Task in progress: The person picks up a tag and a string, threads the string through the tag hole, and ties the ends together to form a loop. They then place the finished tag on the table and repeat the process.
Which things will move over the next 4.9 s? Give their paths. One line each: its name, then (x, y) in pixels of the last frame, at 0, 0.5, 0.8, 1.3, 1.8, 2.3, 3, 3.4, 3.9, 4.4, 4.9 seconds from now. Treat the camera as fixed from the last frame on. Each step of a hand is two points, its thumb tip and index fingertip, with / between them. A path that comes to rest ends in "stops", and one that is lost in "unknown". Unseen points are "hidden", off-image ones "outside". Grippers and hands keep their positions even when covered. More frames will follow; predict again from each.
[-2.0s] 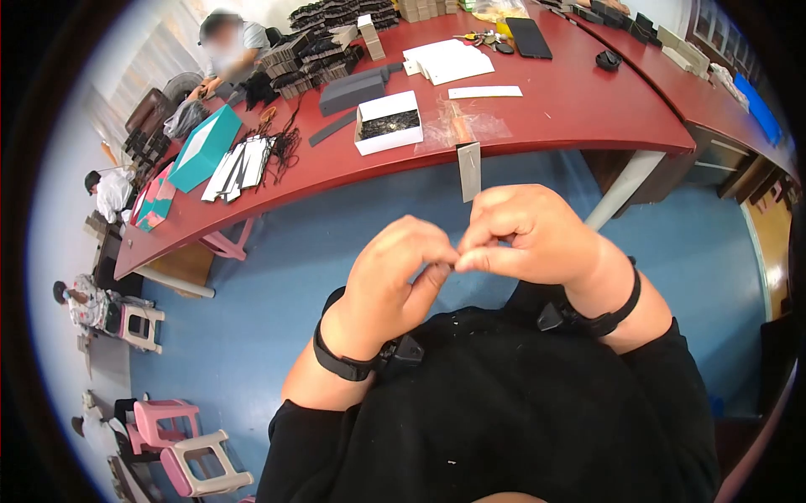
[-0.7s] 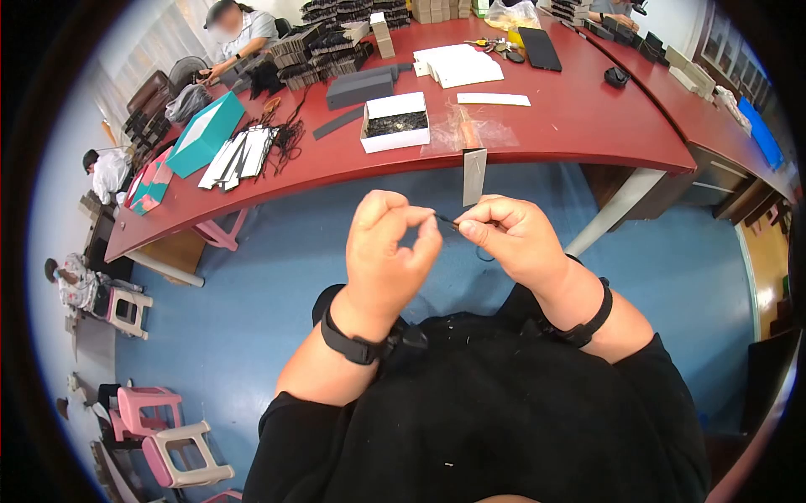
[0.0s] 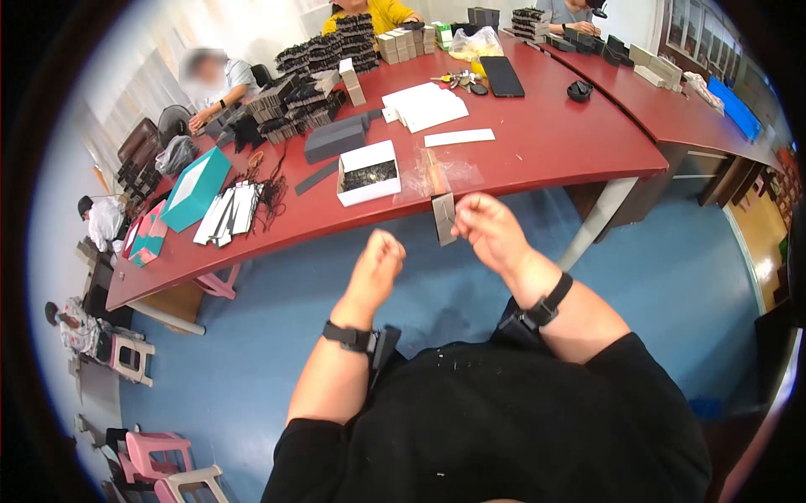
white paper tag: (443, 219) (449, 233) (426, 277) (433, 282) (437, 263) (428, 270) (416, 279) (416, 292) (423, 315) (238, 165) hidden
black string: (442, 226) (428, 252) (433, 242) (438, 242) hidden hidden (427, 273) (440, 279) hidden hidden hidden
left hand: (396, 249)/(395, 252) (414, 268)/(411, 254) (421, 270)/(425, 264) (430, 273)/(434, 267) (428, 264)/(434, 260) (424, 281)/(438, 253) (431, 292)/(414, 274) (433, 305)/(421, 289) (435, 328)/(425, 304) (254, 177)/(233, 165) (308, 191)/(299, 188)
right hand: (465, 213)/(460, 209) (448, 248)/(448, 239) (448, 242)/(442, 225) (450, 221)/(441, 224) (458, 224)/(450, 224) (430, 279)/(424, 273) (444, 260)/(444, 272) (428, 285)/(438, 270) (428, 294)/(462, 275) (485, 132)/(480, 119) (482, 136)/(476, 129)

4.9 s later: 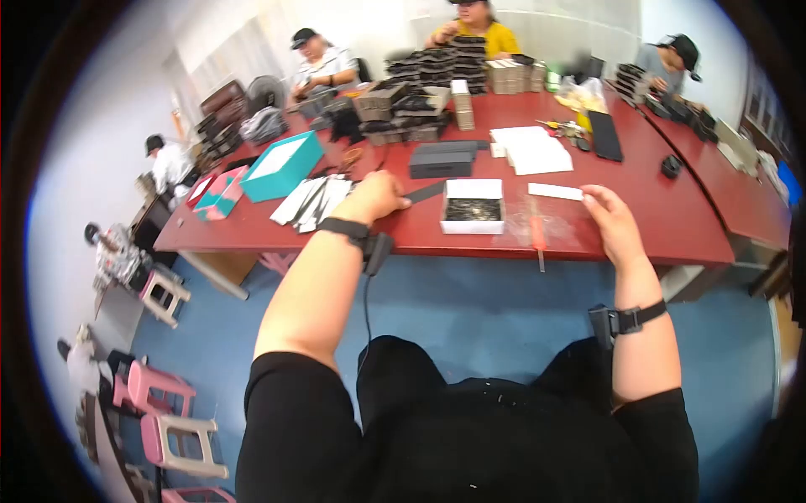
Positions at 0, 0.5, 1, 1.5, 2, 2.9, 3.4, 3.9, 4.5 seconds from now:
white paper tag: (555, 191) (560, 195) (602, 196) (607, 227) (541, 290) (537, 276) stops
black paper tag: (424, 192) (387, 164) (563, 283) (560, 279) (518, 276) (518, 276) (518, 276) hidden hidden
black string: hidden hidden hidden hidden hidden (364, 217) (315, 70) hidden hidden
left hand: (406, 205)/(397, 199) (378, 192)/(373, 184) (540, 277)/(546, 259) (534, 272)/(545, 251) (475, 301)/(476, 291) (364, 226)/(354, 230) (305, 19)/(302, 18) (548, 231)/(558, 225) (445, 220)/(444, 215)
right hand: (586, 200)/(581, 190) (571, 208)/(575, 198) (609, 198)/(606, 193) (611, 231)/(608, 228) (546, 293)/(545, 291) (585, 214)/(586, 226) (596, 209)/(593, 219) (563, 246)/(534, 231) (569, 265)/(565, 263)

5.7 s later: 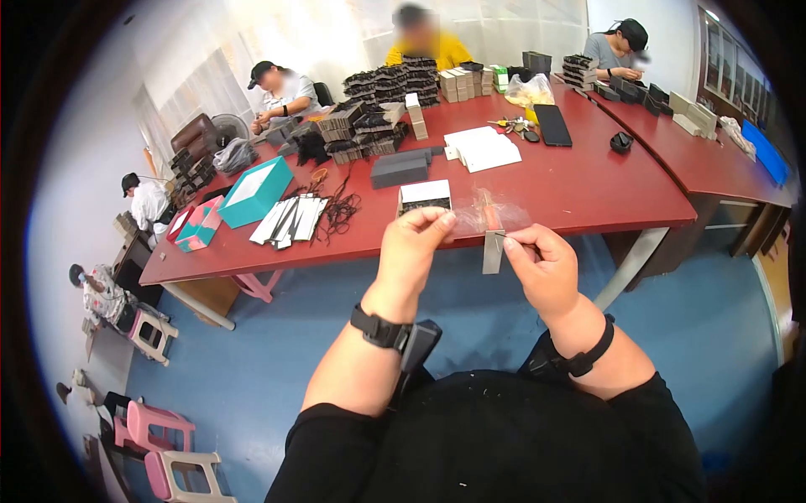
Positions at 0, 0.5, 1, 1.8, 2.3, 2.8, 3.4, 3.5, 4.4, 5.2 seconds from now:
black string: (491, 234) (476, 255) (488, 269) (499, 283) (495, 321) (494, 326) (473, 309) (471, 310) (476, 305) (462, 269)
left hand: (450, 218)/(453, 216) (471, 259)/(462, 248) (470, 272)/(454, 267) (442, 294)/(442, 297) (471, 302)/(477, 292) (472, 314)/(472, 307) (464, 307)/(460, 306) (467, 307)/(462, 307) (471, 312)/(475, 298) (465, 279)/(462, 272)
right hand: (508, 244)/(509, 243) (485, 266)/(485, 260) (478, 273)/(479, 258) (560, 239)/(557, 239) (486, 283)/(479, 288) (481, 306)/(480, 312) (478, 308)/(479, 308) (475, 311)/(479, 310) (486, 311)/(488, 304) (473, 270)/(463, 272)

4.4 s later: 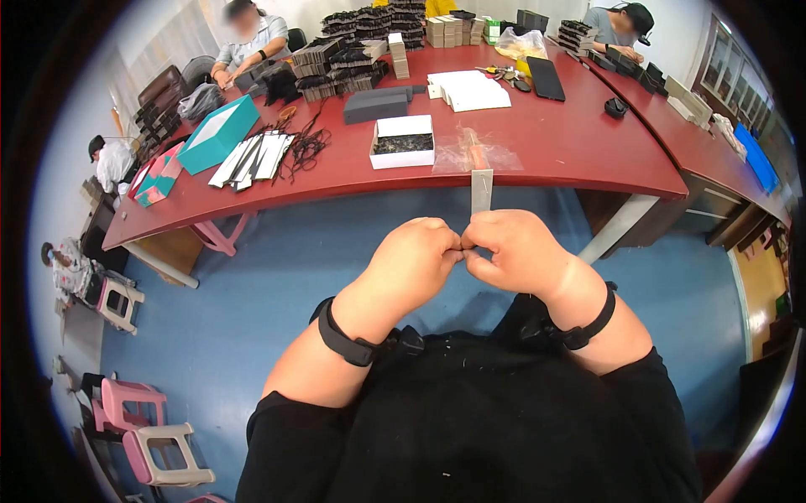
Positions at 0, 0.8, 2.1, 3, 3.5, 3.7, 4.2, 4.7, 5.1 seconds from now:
white paper tag: (481, 192) (481, 192) (481, 192) (481, 192) (481, 192) (481, 192) (481, 199) (466, 274) (461, 241)
black paper tag: hidden hidden hidden hidden hidden hidden hidden (476, 284) (469, 251)
black string: (462, 250) (449, 206) (468, 248) (463, 245) (481, 196) (479, 191) (458, 220) (471, 224) (489, 211)
left hand: (456, 259)/(461, 243) (453, 219)/(449, 210) (470, 257)/(468, 253) (453, 253)/(453, 246) (419, 210)/(415, 213) (426, 206)/(425, 206) (436, 247)/(436, 233) (455, 260)/(459, 256) (458, 244)/(462, 237)
right hand: (474, 258)/(478, 249) (462, 209)/(450, 211) (474, 255)/(476, 245) (469, 249)/(469, 249) (519, 195)/(510, 178) (517, 173)/(519, 168) (475, 216)/(473, 204) (488, 204)/(478, 200) (498, 218)/(487, 218)

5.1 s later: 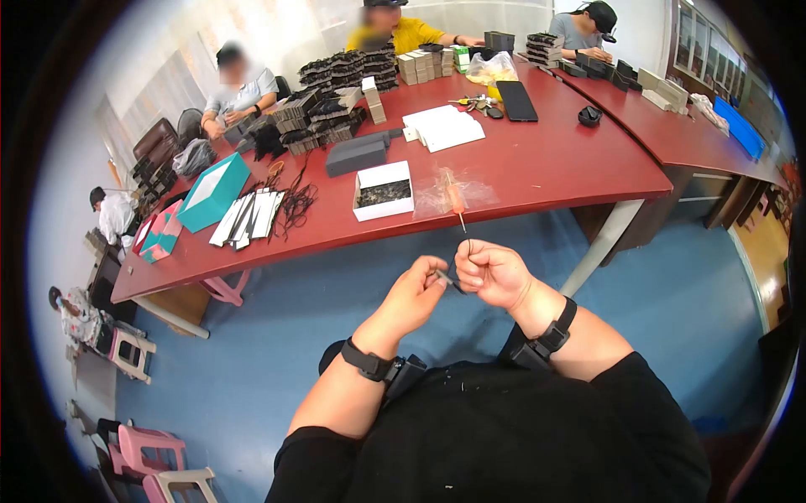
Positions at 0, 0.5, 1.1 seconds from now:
white paper tag: (447, 279) (459, 333) (444, 308)
black string: (469, 249) (451, 299) (461, 267)
left hand: (444, 283)/(448, 276) (439, 292)/(445, 270) (444, 301)/(448, 299)
right hand: (476, 255)/(466, 257) (440, 299)/(432, 297) (477, 237)/(468, 240)

